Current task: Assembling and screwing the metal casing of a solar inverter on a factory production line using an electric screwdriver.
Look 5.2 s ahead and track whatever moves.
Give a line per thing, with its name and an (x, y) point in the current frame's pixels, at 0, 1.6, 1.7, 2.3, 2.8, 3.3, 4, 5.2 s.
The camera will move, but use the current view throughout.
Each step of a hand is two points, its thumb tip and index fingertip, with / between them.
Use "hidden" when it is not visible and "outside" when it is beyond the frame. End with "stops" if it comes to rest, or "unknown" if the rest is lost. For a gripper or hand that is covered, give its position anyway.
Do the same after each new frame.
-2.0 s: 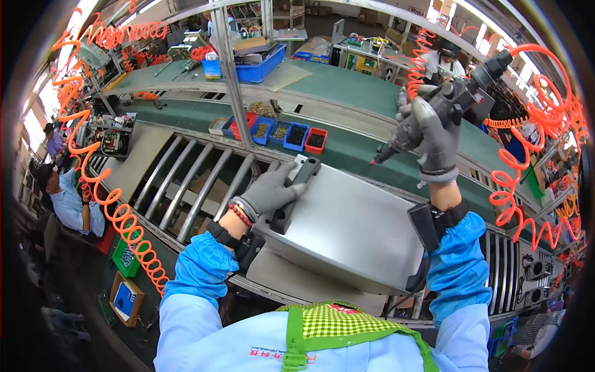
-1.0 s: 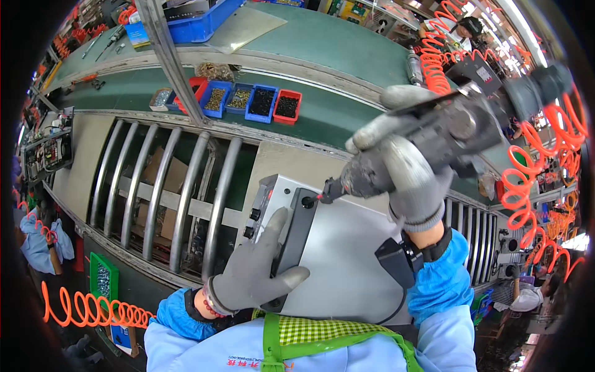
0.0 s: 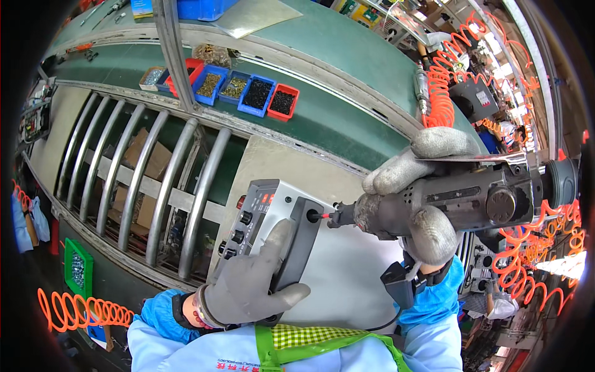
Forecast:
black pneumatic screwdriver: (451, 202) (455, 327) (432, 364) (397, 370) (384, 354) (389, 349) (504, 366) hidden
black plastic handle bar: (295, 253) (285, 263) (284, 267) (283, 273) (267, 305) (271, 301) (385, 287) (401, 342)
black plastic handle bar: (421, 279) (421, 279) (421, 279) (421, 279) (421, 279) (421, 279) (421, 279) (410, 328)
left hand: (300, 293)/(280, 222) (292, 277)/(308, 223) (283, 288)/(301, 237) (285, 287)/(300, 257) (286, 289)/(299, 259) (291, 286)/(302, 254) (396, 301)/(382, 260) (422, 347)/(418, 325)
right hand: (422, 218)/(416, 132) (480, 344)/(503, 230) outside/(486, 290) outside/(356, 319) (281, 363)/(303, 322) (286, 354)/(312, 324) (506, 369)/(527, 341) (363, 310)/(365, 300)

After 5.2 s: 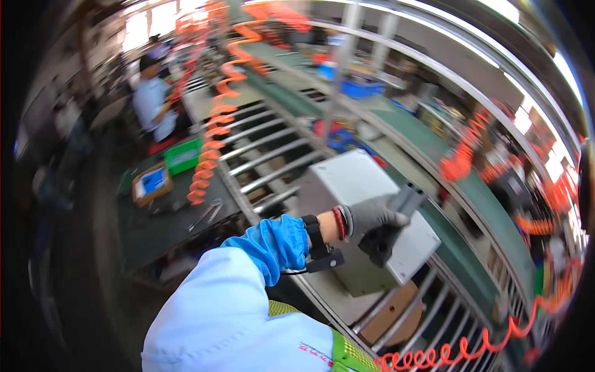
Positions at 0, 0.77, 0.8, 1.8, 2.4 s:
black plastic handle bar: (390, 219) (150, 198) (149, 193) (130, 175) (120, 206)
black plastic handle bar: (401, 224) (162, 199) (161, 195) (140, 181) (128, 212)
left hand: (407, 222)/(406, 216) (159, 197)/(162, 196) (158, 195)/(161, 194) (141, 186)/(142, 185) (129, 218)/(128, 219)
right hand: (359, 342)/(367, 335) (304, 205)/(312, 188) (305, 195)/(314, 179) (342, 174)/(354, 171) (154, 146)/(157, 144)

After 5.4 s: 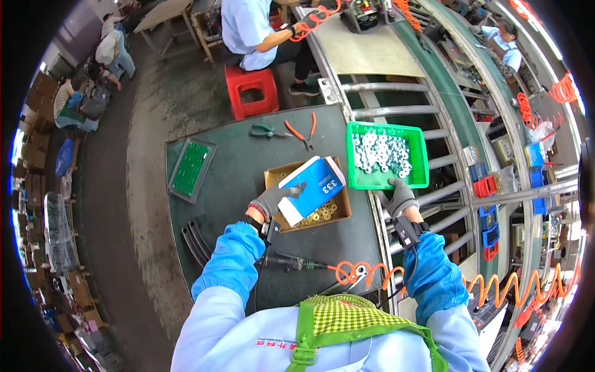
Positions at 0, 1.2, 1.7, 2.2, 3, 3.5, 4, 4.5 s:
green bin of silver nuts: (386, 155) (314, 203) (313, 193) stops
blue and white 333 flat carton: (311, 190) (285, 174) (312, 196) (321, 196) (327, 195) stops
cardboard box of brass parts: (308, 197) (308, 197) (308, 197) (308, 197) (328, 207) (322, 211) stops
black air ratchet wrench: (293, 263) (293, 263) (293, 263) (293, 263) (293, 263) (283, 263) (293, 263) (305, 261)
left hand: (298, 193)/(303, 187) (261, 177)/(264, 175) (302, 189)/(307, 185) (299, 188)/(286, 170) (301, 212)/(295, 213) (252, 239)/(239, 232) (266, 251)/(262, 236) (289, 259)/(289, 243)
right hand: (389, 180)/(388, 181) (319, 214)/(315, 216) (320, 218)/(318, 224) (325, 236)/(317, 243) (365, 289)/(349, 287) (386, 306)/(371, 304) (394, 307)/(381, 302) (409, 333)/(401, 329)

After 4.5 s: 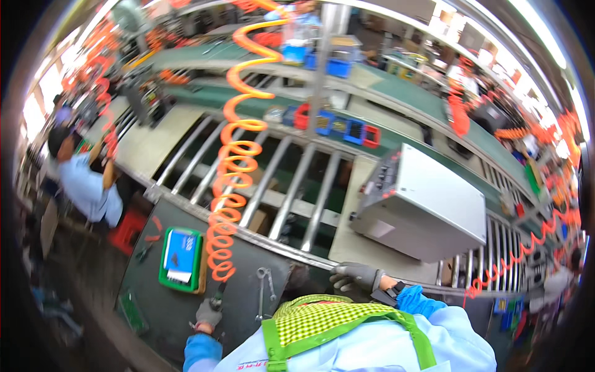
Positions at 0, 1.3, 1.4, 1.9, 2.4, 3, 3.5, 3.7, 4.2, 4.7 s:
black pneumatic screwdriver: hidden hidden hidden (466, 322) (466, 322) (464, 323) (459, 325) (486, 305) (528, 174) (462, 120)
black air ratchet wrench: (216, 302) (245, 267) (243, 266) (237, 257) hidden hidden hidden hidden hidden hidden
left hand: (220, 311)/(211, 302) (247, 273)/(236, 268) (246, 274)/(234, 269) (235, 266)/(228, 263) (400, 195)/(398, 173) (370, 167)/(367, 155) (344, 163)/(338, 154) (363, 171)/(358, 159) (397, 186)/(391, 173) (415, 164)/(416, 146)
right hand: (338, 271)/(331, 275) (407, 273)/(399, 275) (403, 275)/(396, 278) (392, 286)/(387, 289) (418, 300)/(411, 301) (456, 334)/(465, 328) (453, 329)/(458, 324) (474, 310)/(480, 298) (524, 182)/(528, 163) (457, 120)/(461, 111)

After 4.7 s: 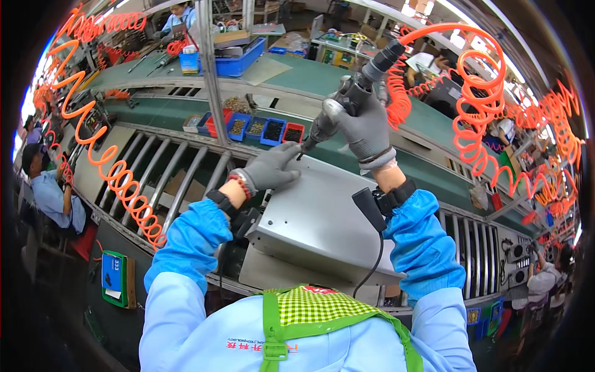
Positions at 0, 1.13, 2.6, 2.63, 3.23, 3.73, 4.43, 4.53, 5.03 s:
black pneumatic screwdriver: (346, 104) (328, 94) (328, 148) (327, 148) (299, 147) (300, 150) (455, 152) (476, 159) (486, 187)
left hand: (297, 174)/(302, 149) (300, 168)/(300, 155) (276, 236)/(279, 216) (275, 237)/(278, 217) (275, 237)/(277, 219) (275, 235)/(278, 220) (270, 220)/(264, 217) (272, 187)/(266, 190) (417, 190)/(417, 197)
right hand: (329, 106)/(342, 90) (309, 101)/(318, 84) (300, 159)/(306, 128) (298, 161)/(303, 130) (267, 173)/(275, 147) (277, 171)/(282, 145) (429, 153)/(439, 126) (459, 159)/(471, 139) (469, 189)/(477, 181)

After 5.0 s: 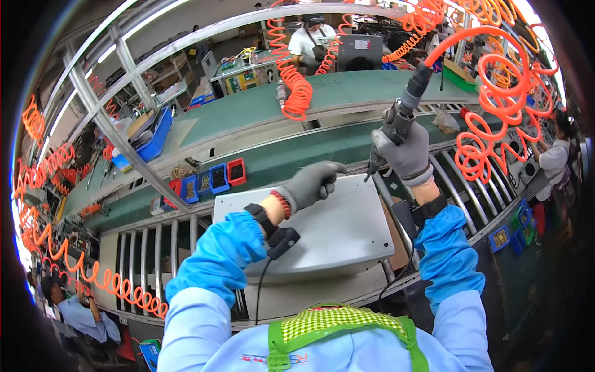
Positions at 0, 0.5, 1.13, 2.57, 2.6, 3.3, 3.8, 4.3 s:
black pneumatic screwdriver: (398, 121) (401, 122) (388, 115) (435, 134) (445, 135) (455, 193) (444, 203) (445, 186)
left hand: (334, 168)/(343, 172) (363, 189)/(364, 175) (364, 189)/(365, 179) (371, 202)/(370, 199) (371, 204)/(369, 202) (381, 256)/(391, 237) (384, 253)/(383, 241) (385, 249)/(385, 238)
right hand: (375, 136)/(383, 122) (382, 131)/(388, 118) (370, 127)/(377, 112) (422, 135)/(428, 116) (429, 136)/(434, 117) (427, 201)/(439, 178) (409, 217)/(419, 196) (416, 197)/(427, 177)

